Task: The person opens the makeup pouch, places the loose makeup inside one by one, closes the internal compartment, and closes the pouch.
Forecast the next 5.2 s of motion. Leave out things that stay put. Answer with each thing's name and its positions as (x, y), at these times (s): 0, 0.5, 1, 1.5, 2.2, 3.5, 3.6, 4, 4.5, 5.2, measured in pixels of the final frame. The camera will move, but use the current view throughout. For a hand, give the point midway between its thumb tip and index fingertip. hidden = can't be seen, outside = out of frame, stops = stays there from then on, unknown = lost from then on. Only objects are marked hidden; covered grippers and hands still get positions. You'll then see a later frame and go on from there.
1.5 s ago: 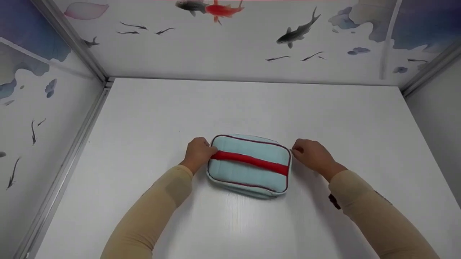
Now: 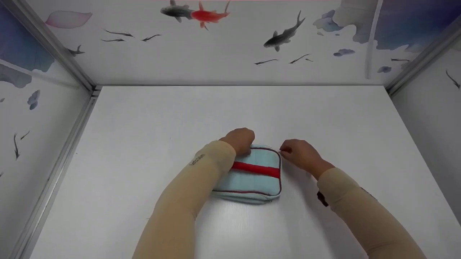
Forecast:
light blue makeup pouch with red handle: (243, 171) (245, 177) (242, 168) (239, 164) (240, 171) (248, 180) stops
left hand: (253, 151) (248, 156) (241, 148) (234, 144) (227, 153) (230, 174) (228, 170) (225, 140) (239, 136) (243, 138)
right hand: (283, 154) (281, 151) (284, 151) (286, 164) (282, 158) (271, 147) (271, 147) (275, 153) (288, 193) (279, 213)

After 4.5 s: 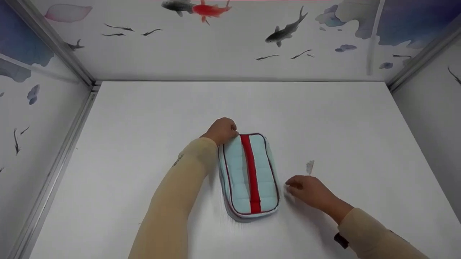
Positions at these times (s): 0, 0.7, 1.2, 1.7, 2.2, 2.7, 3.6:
light blue makeup pouch with red handle: (249, 176) (251, 175) (248, 176) (246, 167) (247, 160) (247, 157) (249, 155)
left hand: (240, 131) (244, 133) (241, 134) (227, 133) (218, 138) (214, 148) (214, 156)
right hand: (289, 188) (280, 208) (278, 199) (284, 176) (284, 155) (280, 142) (275, 134)

